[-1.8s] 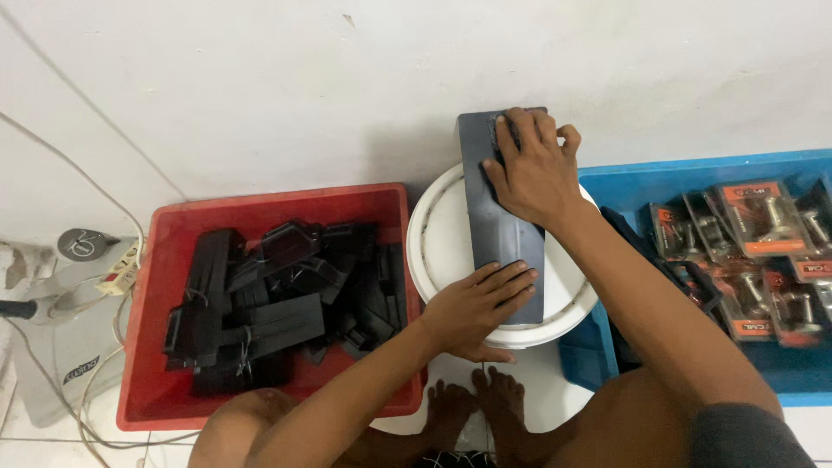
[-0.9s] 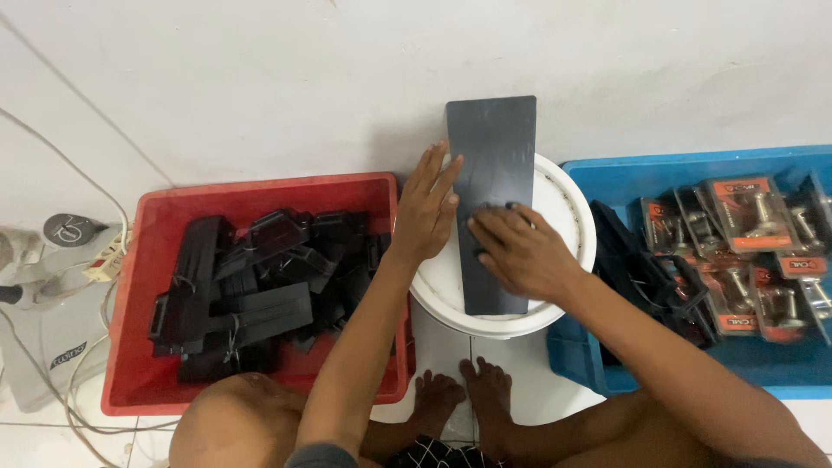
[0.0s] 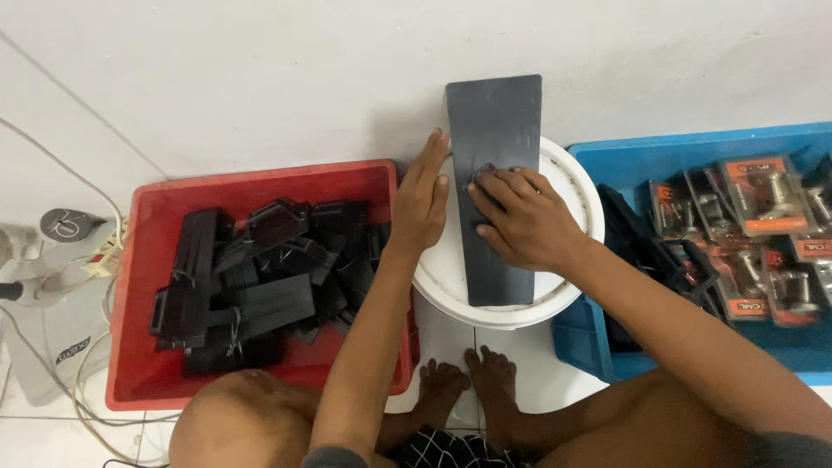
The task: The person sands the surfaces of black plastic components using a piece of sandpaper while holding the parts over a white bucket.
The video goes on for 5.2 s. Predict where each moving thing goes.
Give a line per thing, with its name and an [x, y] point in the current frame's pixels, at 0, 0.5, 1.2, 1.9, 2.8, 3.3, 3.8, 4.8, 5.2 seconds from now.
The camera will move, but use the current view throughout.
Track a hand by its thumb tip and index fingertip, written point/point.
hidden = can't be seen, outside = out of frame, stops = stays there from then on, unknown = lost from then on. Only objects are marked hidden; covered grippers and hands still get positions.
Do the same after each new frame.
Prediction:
black plastic trowel: [497, 189] [500, 187] [500, 185] [496, 184] [491, 177] [689, 202] [691, 244] stops
small piece of sandpaper: [489, 177] [473, 167] [523, 255] [536, 211] [554, 207] [555, 207] [556, 206] [548, 217] [548, 217]
left hand: [445, 174]/[448, 135] [445, 172]/[450, 139] [466, 182]/[453, 137] [465, 183]/[442, 137] [471, 217]/[471, 208] [610, 224]/[603, 191] [581, 233]/[578, 204] [304, 283]/[291, 279] [293, 320]/[296, 338]
right hand: [472, 226]/[472, 192] [467, 210]/[460, 180] [525, 292]/[519, 278] [539, 225]/[531, 208] [539, 240]/[544, 213] [729, 240]/[746, 247] [750, 245]/[762, 218] [346, 302]/[338, 286] [308, 313]/[321, 305]

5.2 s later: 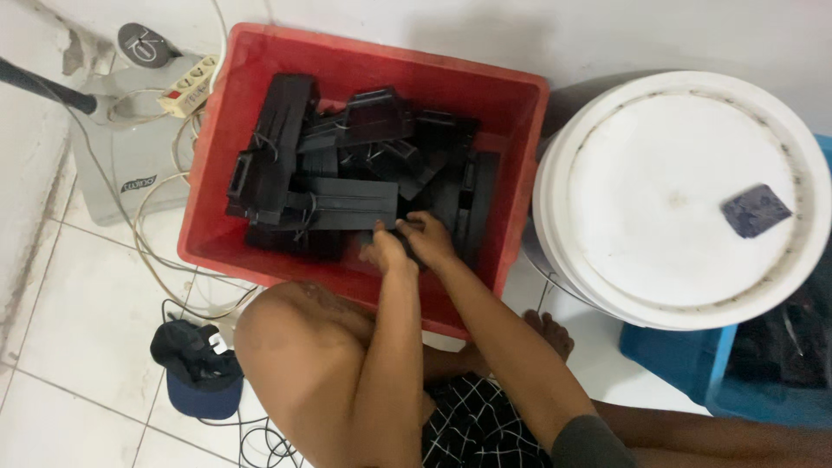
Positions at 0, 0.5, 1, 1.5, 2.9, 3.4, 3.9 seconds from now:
black plastic trowel with tied handle: [335, 204] [343, 202] [381, 203] [514, 193] [737, 171] [718, 167] [740, 186]
small piece of sandpaper: [755, 211] [755, 211] [755, 211] [755, 211] [771, 225] [804, 245] [732, 222]
left hand: [380, 224]/[373, 242] [376, 220]/[370, 219] [362, 206]/[368, 213] [381, 191]/[373, 169] [611, 163]/[634, 101] [598, 160]/[603, 122] [602, 197]/[634, 144]
right hand: [395, 221]/[405, 216] [392, 219]/[402, 208] [432, 237]/[430, 221] [627, 257]/[637, 233] [773, 225]/[792, 238] [808, 264]/[816, 271] [738, 242]/[731, 222]

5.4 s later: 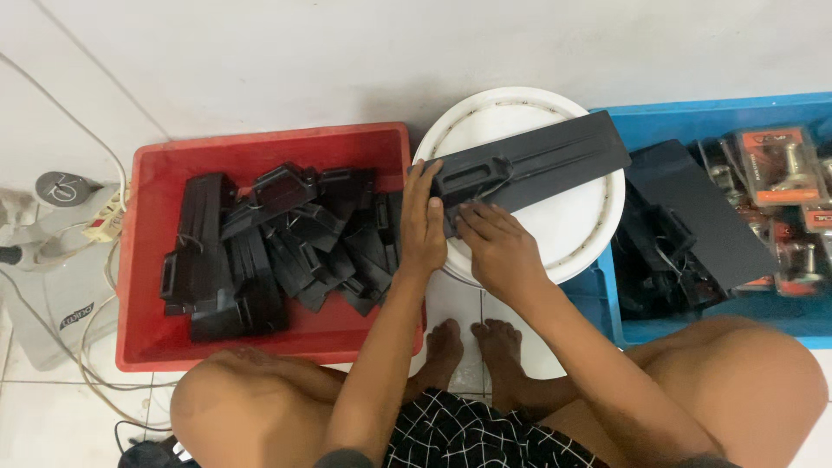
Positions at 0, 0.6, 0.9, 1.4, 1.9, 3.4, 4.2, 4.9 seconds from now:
small piece of sandpaper: [462, 217] [488, 202] [470, 224] [481, 224] [500, 209] [586, 174] [540, 186] [579, 172]
right hand: [473, 234]/[456, 223] [496, 218]/[482, 205] [480, 239]/[462, 229] [493, 240]/[477, 230] [509, 224]/[493, 212] [587, 195]/[576, 174] [542, 212]/[528, 192] [578, 196]/[568, 172]

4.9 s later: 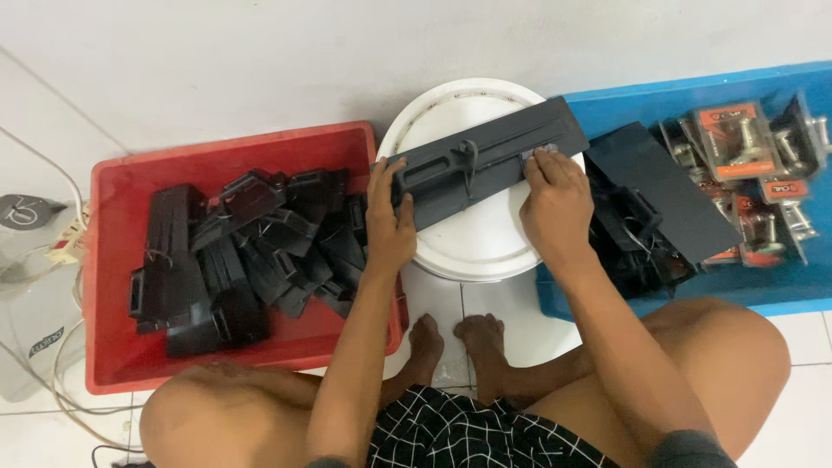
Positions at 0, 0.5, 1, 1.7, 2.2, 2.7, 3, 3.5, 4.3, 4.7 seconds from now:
small piece of sandpaper: [537, 159] [557, 150] [569, 142] [523, 143] [518, 152] [532, 161] [558, 155] [551, 159] [536, 190] [525, 200]
left hand: [406, 197]/[403, 164] [405, 196]/[404, 166] [407, 196]/[404, 166] [405, 196]/[404, 166] [407, 196]/[407, 165] [405, 197]/[409, 167] [406, 198]/[409, 167] [407, 197]/[409, 168] [397, 158]/[389, 125] [449, 204]/[421, 165]
right hand: [539, 183]/[527, 160] [555, 177]/[547, 152] [570, 163]/[562, 140] [523, 177]/[506, 153] [516, 183]/[500, 160] [544, 186]/[526, 163] [561, 184]/[551, 154] [551, 187]/[543, 160] [527, 213]/[535, 187] [533, 209]/[531, 198]

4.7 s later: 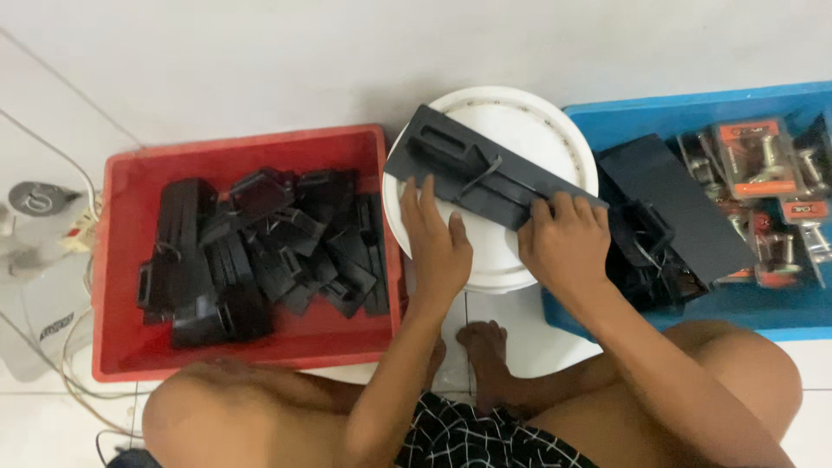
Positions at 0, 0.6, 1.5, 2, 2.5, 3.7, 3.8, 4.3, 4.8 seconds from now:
small piece of sandpaper: [532, 215] [514, 229] [523, 208] [520, 206] [523, 209] [514, 188] [516, 203] [520, 196] [517, 215]
left hand: [454, 217]/[428, 176] [461, 179]/[480, 154] [489, 195]/[482, 159] [486, 193]/[478, 160] [485, 192]/[479, 158] [486, 188]/[487, 121] [487, 179]/[493, 122] stops
right hand: [540, 224]/[538, 213] [525, 225]/[514, 217] [536, 230]/[515, 216] [520, 224]/[507, 208] [520, 225]/[504, 208] [513, 215]/[501, 193] [507, 230]/[503, 203] [487, 241]/[502, 199] [514, 257]/[503, 216]

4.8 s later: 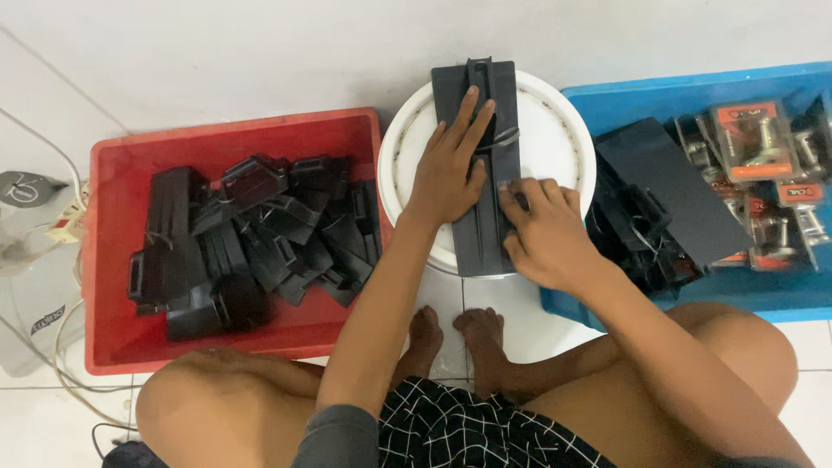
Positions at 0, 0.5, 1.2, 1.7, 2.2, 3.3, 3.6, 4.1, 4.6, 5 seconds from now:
small piece of sandpaper: [516, 196] [513, 270] [560, 183] [589, 177] [551, 166] [564, 134] [549, 147] [557, 143] [561, 143] [549, 157]
left hand: [480, 157]/[495, 104] [485, 162]/[484, 98] [508, 166]/[481, 115] [509, 176]/[533, 105] [494, 177]/[497, 137] [491, 175]/[499, 136] [491, 175]/[498, 137] [491, 175]/[496, 139] [489, 168]/[499, 137] [483, 161]/[499, 137]
right hand: [512, 238]/[502, 197] [537, 281]/[504, 272] [562, 179]/[556, 176] [596, 184]/[594, 167] [557, 185]/[542, 169] [506, 182]/[533, 133] [508, 203]/[535, 153] [515, 193]/[537, 144] [521, 202]/[542, 154] [512, 212]/[537, 165]

